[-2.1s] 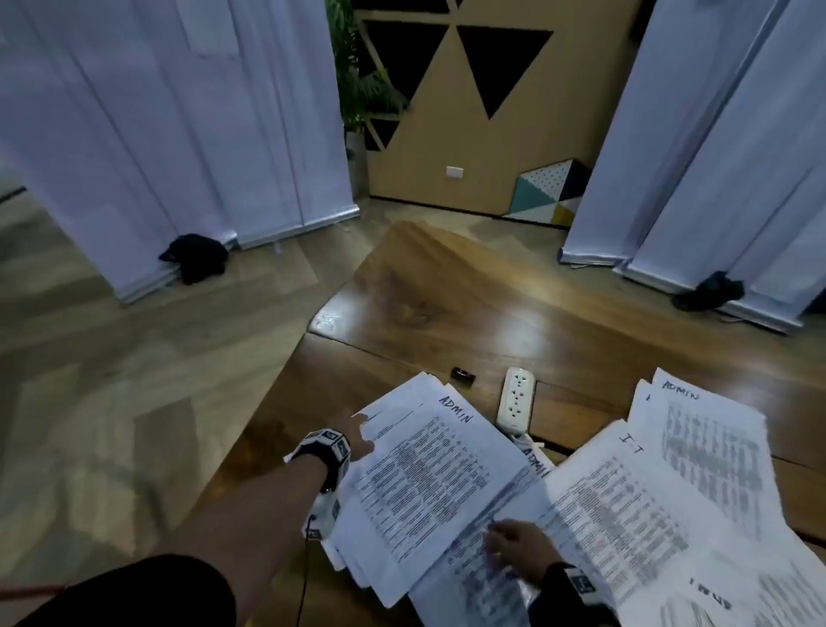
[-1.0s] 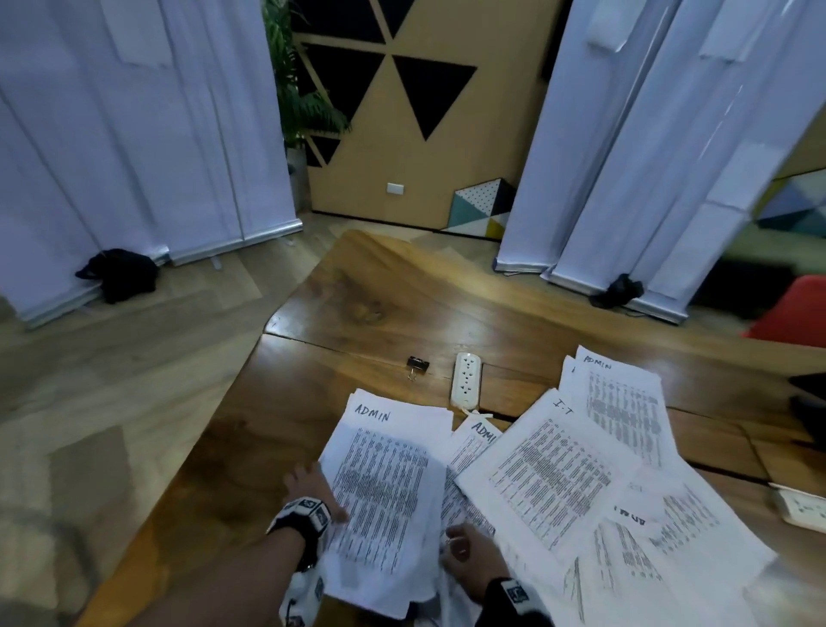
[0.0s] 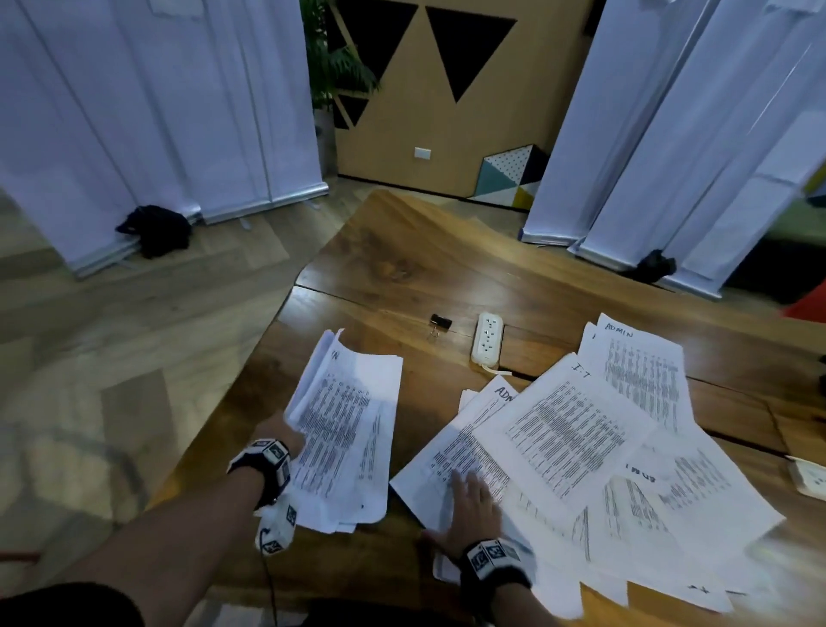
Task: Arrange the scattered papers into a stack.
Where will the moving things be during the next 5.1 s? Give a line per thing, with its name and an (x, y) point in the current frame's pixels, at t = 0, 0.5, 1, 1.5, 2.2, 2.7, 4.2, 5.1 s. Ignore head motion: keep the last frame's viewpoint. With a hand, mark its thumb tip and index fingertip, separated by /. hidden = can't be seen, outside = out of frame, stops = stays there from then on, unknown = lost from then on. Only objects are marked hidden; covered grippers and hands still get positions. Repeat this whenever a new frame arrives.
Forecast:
stack of ADMIN papers: (342, 433) (360, 451) (410, 451) (433, 389) (523, 503) (544, 494) (508, 376) (501, 393)
left hand: (302, 433)/(284, 421) (315, 452)/(304, 444) (381, 432)/(354, 440) (406, 398)/(397, 396) (463, 468)/(447, 463) (462, 328)/(463, 327) (462, 364)/(474, 350) (446, 392)/(444, 368)
right hand: (423, 526)/(456, 471) (483, 463)/(486, 466) (407, 536)/(394, 507) (488, 435)/(504, 430) (564, 536)/(590, 547) (571, 532)/(582, 543) (554, 391)/(568, 377) (549, 406)/(548, 403)

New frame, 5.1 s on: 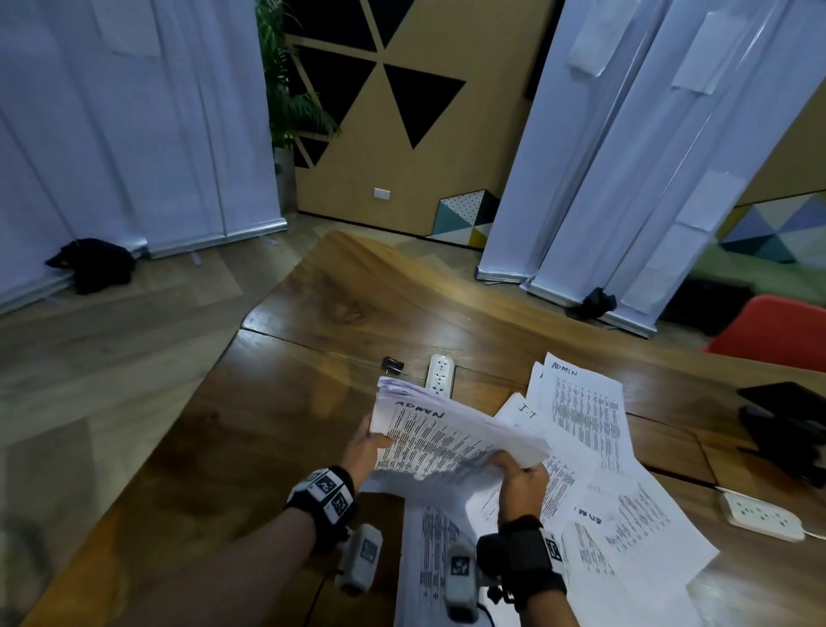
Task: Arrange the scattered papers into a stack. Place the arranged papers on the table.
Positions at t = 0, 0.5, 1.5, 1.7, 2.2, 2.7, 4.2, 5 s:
stack of ADMIN papers: (445, 443) (452, 441) (448, 421) (452, 418) (454, 429) (457, 421) (435, 401) (280, 453)
left hand: (391, 444)/(391, 418) (427, 358)/(409, 363) (410, 384)/(410, 378) (382, 377)/(389, 384) (376, 422)/(385, 414) (376, 431)/(378, 420) (381, 425)/(389, 408) (226, 447)/(214, 435)
right hand: (491, 457)/(490, 454) (480, 452)/(489, 438) (486, 439)/(490, 435) (494, 435)/(496, 430) (502, 448)/(500, 448) (498, 442)/(497, 440) (469, 431)/(473, 417) (328, 462)/(341, 442)

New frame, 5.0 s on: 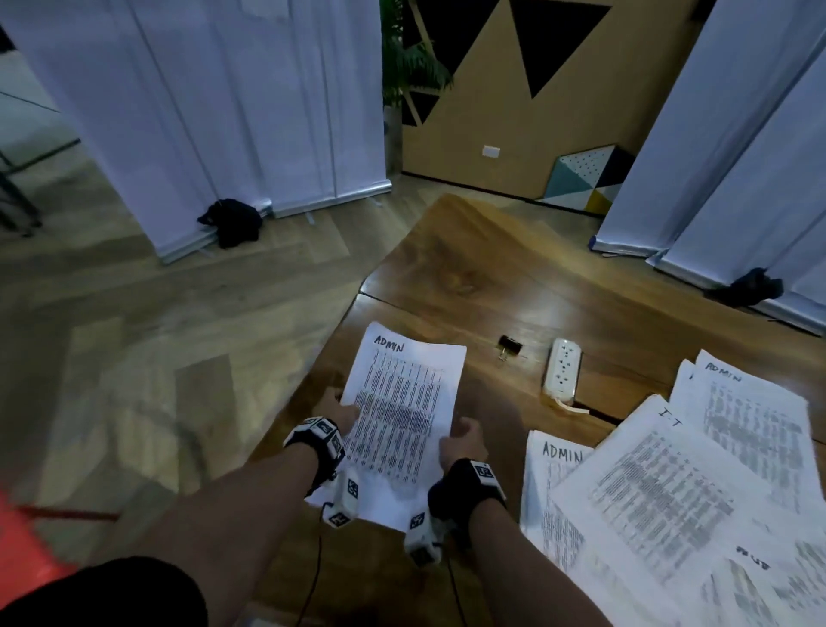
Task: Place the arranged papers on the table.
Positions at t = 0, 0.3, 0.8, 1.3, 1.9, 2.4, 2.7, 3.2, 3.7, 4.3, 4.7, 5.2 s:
stack of ADMIN papers: (395, 420) (378, 435) (371, 433) (364, 428) stops
small bunch of ADMIN papers: (755, 427) (755, 427) (755, 427) (755, 427) (755, 427) (745, 446) (736, 440) (734, 454) (804, 473) (607, 525) (645, 450) (633, 438)
stack of I.T papers: (658, 502) (658, 502) (658, 502) (665, 506) (671, 538) (622, 517) (627, 517) (603, 515) (594, 515) (772, 537) stops
left hand: (354, 411)/(341, 397) (330, 426)/(328, 402) (405, 414)/(405, 389) (580, 486)/(570, 466) (651, 502)/(617, 474) (580, 476)/(580, 468) (582, 475)/(596, 467) (580, 484)/(566, 469) (565, 492)/(556, 480) (593, 494)/(564, 465) (624, 449)/(630, 427) (615, 447)/(613, 422)
right hand: (448, 443)/(459, 423) (420, 462)/(418, 463) (493, 469)/(509, 457) (692, 571)/(715, 570) (717, 591)/(732, 599) (801, 516)/outside (775, 516)/(781, 521) (743, 522)/(791, 535) (818, 535)/(806, 532) (641, 599)/(649, 570) (699, 489)/(712, 490) (691, 486)/(702, 478)

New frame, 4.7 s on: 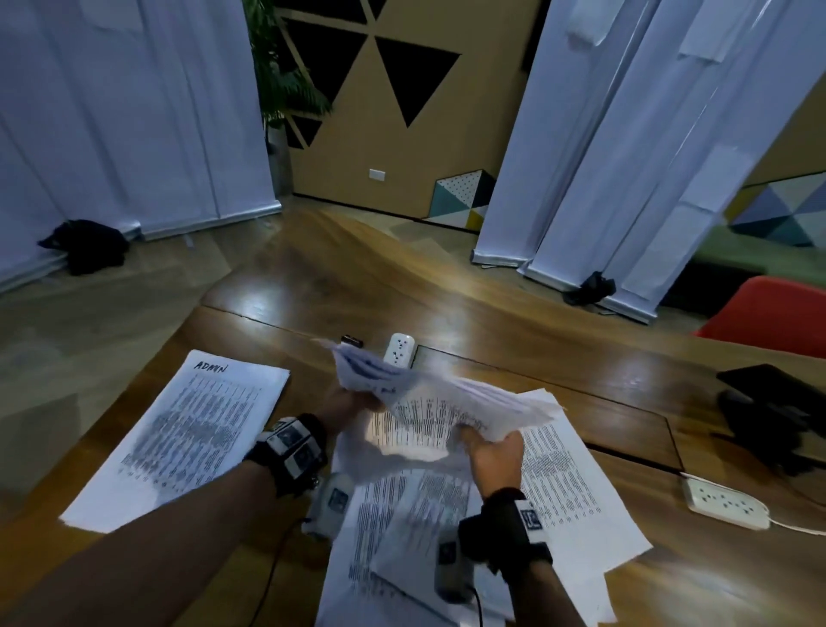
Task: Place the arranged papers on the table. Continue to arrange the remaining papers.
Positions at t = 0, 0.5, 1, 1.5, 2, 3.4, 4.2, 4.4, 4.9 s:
small bunch of ADMIN papers: (432, 414) (424, 405) (423, 413) (425, 403) (401, 392) hidden hidden hidden hidden
stack of I.T papers: (568, 478) (568, 478) (568, 478) (568, 478) (568, 478) (568, 478) (534, 495) (521, 501) (481, 508)
left hand: (388, 409)/(386, 387) (381, 409)/(383, 388) (383, 372)/(373, 353) (378, 363)/(366, 352) (327, 403)/(330, 392) (199, 418)/(190, 385) (408, 487)/(392, 484) (399, 464)/(391, 464) (405, 451)/(397, 450)
right hand: (457, 436)/(466, 435) (449, 434)/(455, 425) (453, 426)/(462, 414) (449, 427)/(451, 420) (416, 440)/(427, 433) (310, 457)/(321, 452) (504, 502)/(527, 519) (554, 503)/(594, 498) (513, 508)/(552, 496)

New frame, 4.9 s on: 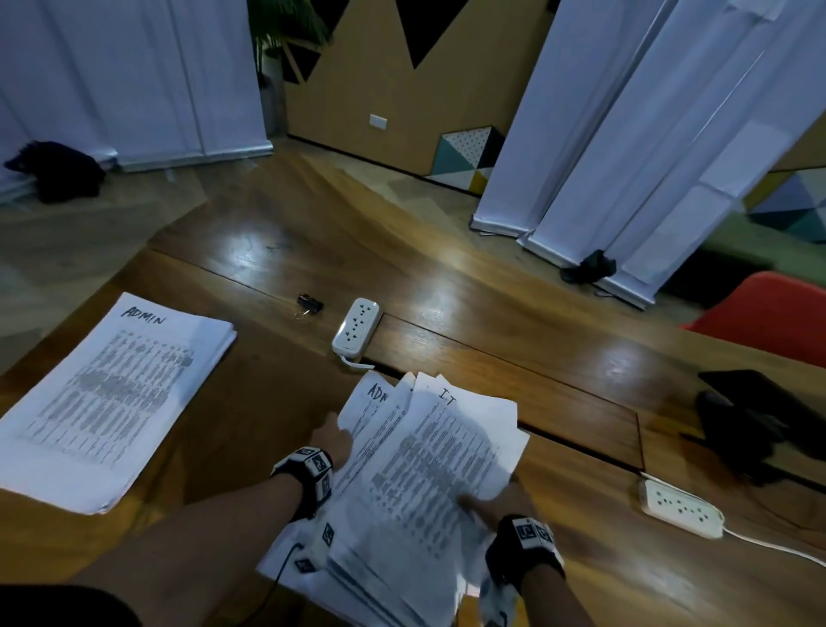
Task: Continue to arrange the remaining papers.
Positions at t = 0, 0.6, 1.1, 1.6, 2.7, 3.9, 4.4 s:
stack of ADMIN papers: (110, 394) (110, 394) (110, 394) (110, 394) (110, 394) (110, 394) (134, 396)
stack of I.T papers: (426, 489) (400, 409) (352, 369) (365, 335) (367, 350) (324, 374) (284, 464)
left hand: (344, 428)/(339, 425) (346, 406)/(342, 396) (284, 338)/(289, 321) (264, 289)/(282, 283) (280, 311)/(290, 298) (222, 370)/(231, 362) (88, 385)/(32, 367)
right hand: (451, 496)/(499, 485) (413, 455)/(431, 447) (372, 408)/(390, 395) (359, 359)/(386, 351) (373, 357)/(392, 339) (303, 404)/(317, 396) (269, 480)/(288, 477)

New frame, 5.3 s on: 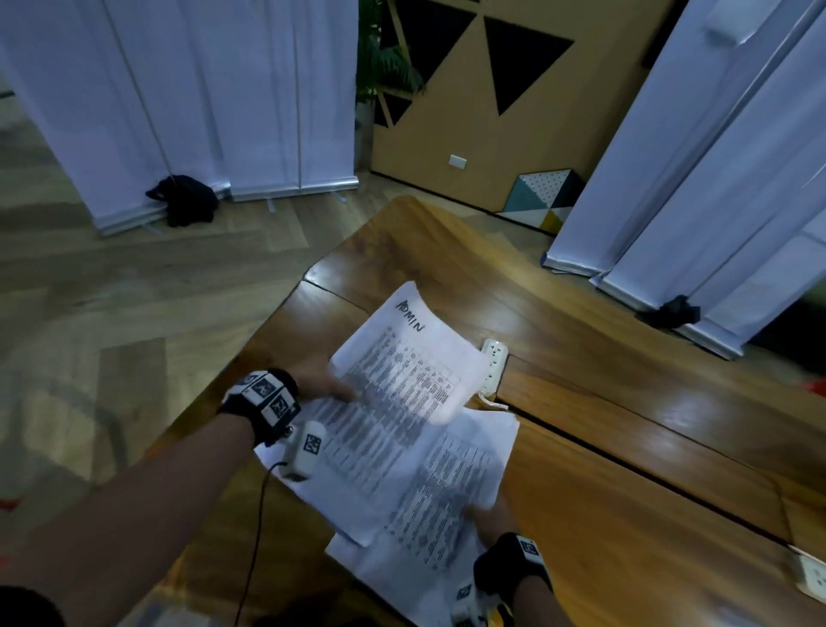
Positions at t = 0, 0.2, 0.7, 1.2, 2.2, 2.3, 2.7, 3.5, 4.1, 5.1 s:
stack of ADMIN papers: (381, 407) (402, 487) (431, 500) (462, 472) (520, 403) (523, 404) (527, 398) (526, 402) (521, 395) (451, 462)
stack of I.T papers: (441, 507) (467, 521) (504, 464) (479, 360) hidden hidden hidden hidden hidden hidden
left hand: (360, 398)/(342, 383) (388, 476)/(363, 453) (407, 447)/(392, 442) (413, 441)/(411, 429) (476, 315)/(463, 331) (467, 312)/(458, 330) (478, 308)/(473, 336) (488, 320)/(467, 328) (482, 315)/(483, 305) (359, 437)/(357, 435)
right hand: (460, 500)/(469, 486) (482, 467)/(475, 472) (463, 502)/(473, 486) (478, 488)/(485, 469) (533, 405)/(563, 389) (551, 407)/(576, 397) (555, 392)/(566, 386) (614, 371)/(588, 382) (536, 407)/(555, 389) (505, 481)/(510, 481)

